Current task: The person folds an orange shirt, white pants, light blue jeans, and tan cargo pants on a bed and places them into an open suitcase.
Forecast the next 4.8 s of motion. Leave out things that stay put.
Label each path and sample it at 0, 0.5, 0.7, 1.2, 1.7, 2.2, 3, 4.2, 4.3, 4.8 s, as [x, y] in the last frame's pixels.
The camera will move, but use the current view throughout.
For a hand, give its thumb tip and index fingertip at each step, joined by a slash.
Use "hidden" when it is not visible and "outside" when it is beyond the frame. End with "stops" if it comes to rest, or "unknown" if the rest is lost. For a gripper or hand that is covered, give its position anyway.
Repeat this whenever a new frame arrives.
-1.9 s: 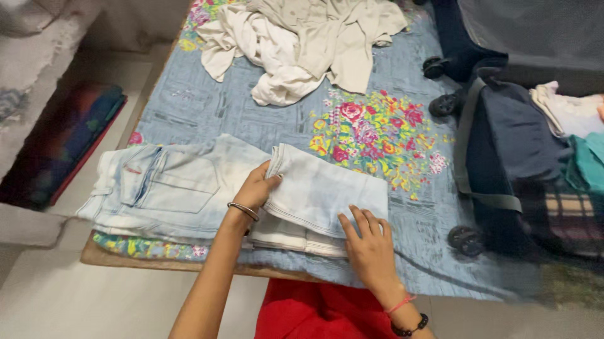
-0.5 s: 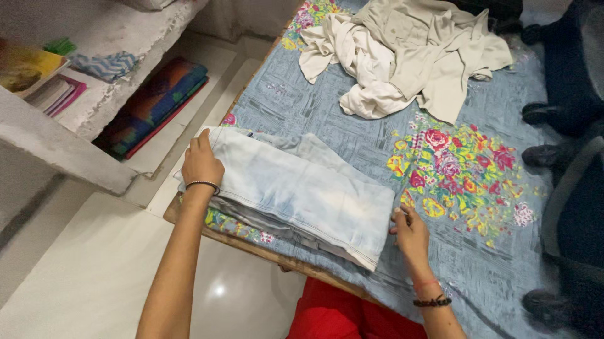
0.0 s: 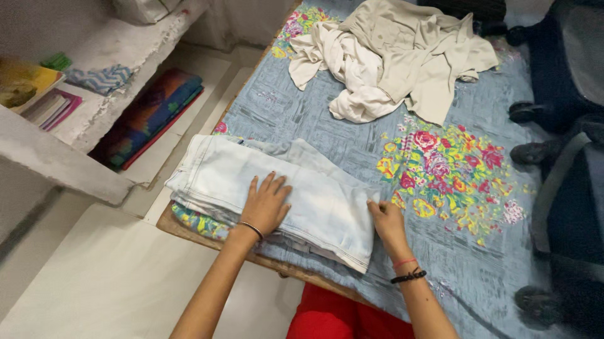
light blue jeans: [281, 200] [353, 202] [399, 212] [399, 214] [398, 216] [398, 209] [399, 215] [391, 212] [390, 212] [388, 208]
left hand: [288, 207]/[289, 187] [308, 201]/[309, 181] [311, 183]/[310, 165] [334, 175]/[321, 155] [334, 171]/[317, 165] [328, 169]/[316, 164] [319, 177]/[318, 168] [316, 182]/[309, 155] [342, 190]/[343, 165] [413, 240]/[408, 211]
right hand: [368, 199]/[369, 210] [469, 194]/[463, 201] [514, 216]/[518, 211] [418, 157]/[419, 155] [403, 159]/[411, 147] [356, 230]/[356, 209] [358, 237]/[357, 220] [471, 286]/[470, 249] [463, 262]/[468, 234] [451, 230]/[459, 216]

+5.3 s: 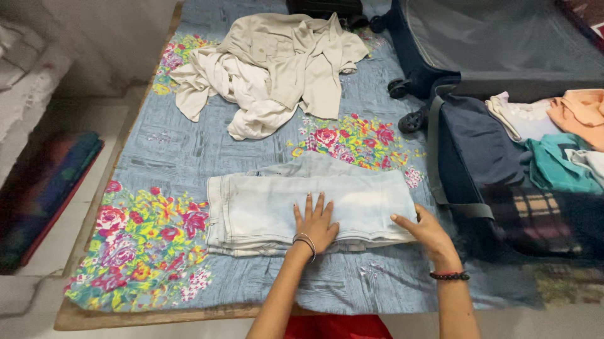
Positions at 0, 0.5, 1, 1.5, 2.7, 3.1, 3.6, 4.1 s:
light blue jeans: [313, 203] [341, 202] [318, 198] [312, 202] [289, 205] [291, 203] [291, 204] [298, 205]
left hand: [335, 226]/[328, 203] [355, 201]/[356, 189] [284, 196]/[306, 186] [289, 210]/[285, 174] [244, 225]/[239, 194] [282, 216]/[267, 189] [261, 216]/[233, 203] [265, 202]/[267, 207]
right hand: [397, 221]/[400, 213] [429, 195]/[433, 176] [309, 222]/[310, 198] [315, 251]/[315, 222] [320, 223]/[318, 205] [304, 212]/[311, 188] [325, 215]/[341, 192] [336, 213]/[347, 196]

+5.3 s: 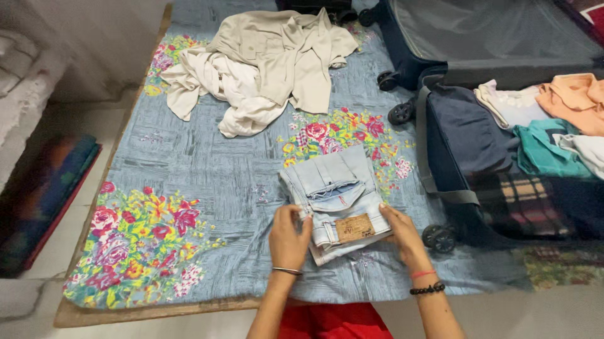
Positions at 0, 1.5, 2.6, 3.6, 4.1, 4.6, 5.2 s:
light blue jeans: [337, 202] [482, 137] [503, 116] [498, 113] stops
left hand: [309, 218]/[297, 212] [469, 133]/[455, 133] [509, 147]/[512, 119] [328, 107]/[325, 83] [253, 87]/[252, 75] [245, 78]/[243, 73] [259, 91]/[263, 87]
right hand: [383, 208]/[374, 208] [561, 144]/[559, 130] [518, 136]/[528, 115] [327, 114]/[325, 90] [273, 95]/[293, 87] [311, 96]/[315, 94] [345, 128]/[346, 120]

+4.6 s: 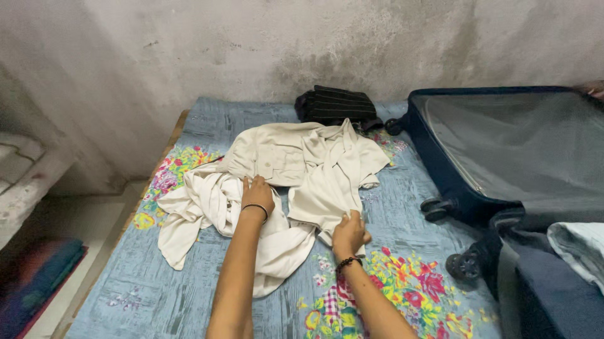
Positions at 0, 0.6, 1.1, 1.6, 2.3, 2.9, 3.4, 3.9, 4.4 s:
tan cargo pants: [311, 169] [328, 200] outside outside outside outside outside outside outside
left hand: [265, 195]/[263, 187] [291, 254]/[297, 251] outside outside outside/[221, 337] outside outside outside outside
right hand: [345, 217]/[350, 213] [399, 277]/[400, 263] outside outside outside/[386, 327] outside/[443, 338] outside/[241, 311] [184, 294]/[188, 285] outside

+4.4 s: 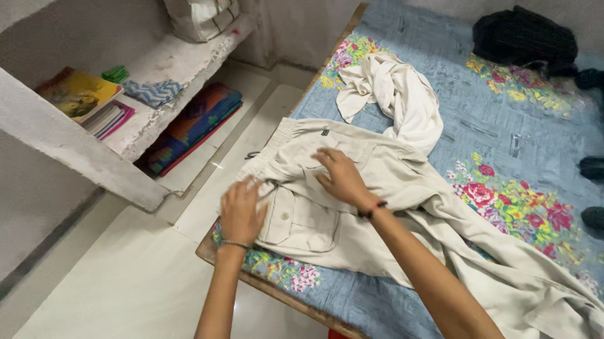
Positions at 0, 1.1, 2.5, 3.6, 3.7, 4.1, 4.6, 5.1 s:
tan cargo pants: [382, 209] [368, 229] [359, 182] [363, 195] [361, 202] [376, 209] [377, 211] [386, 227]
left hand: [267, 206]/[261, 182] [341, 200]/[353, 191] [458, 194]/[465, 170] [472, 287]/[470, 271] [468, 296]/[468, 278] [500, 297]/[498, 280] outside outside
right hand: [317, 175]/[313, 155] [552, 258]/[552, 247] outside outside/[560, 299] [534, 321]/[561, 293] outside outside outside

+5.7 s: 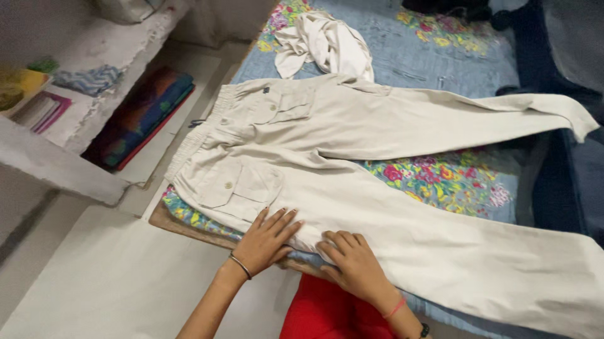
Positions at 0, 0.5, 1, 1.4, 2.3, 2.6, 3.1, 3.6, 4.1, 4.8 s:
tan cargo pants: [326, 165] [326, 165] [323, 155] [316, 150] [330, 185] [342, 190] [348, 206] [344, 217] [338, 216] [355, 208]
left hand: [290, 251]/[300, 220] [234, 158]/[239, 147] [233, 87]/[236, 75] [214, 72]/[216, 66] [183, 178]/[186, 163] [187, 184]/[184, 167] [341, 200]/[343, 185] [387, 242]/[390, 220] [379, 241]/[406, 216] [395, 264]/[428, 256]
right hand: [325, 267]/[320, 243] [300, 155]/[298, 140] [322, 89]/[317, 66] [312, 74]/[313, 64] [323, 234]/[302, 213] [320, 250]/[300, 221] [352, 257]/[343, 236] [464, 170]/[475, 153] [561, 158]/[592, 139] outside

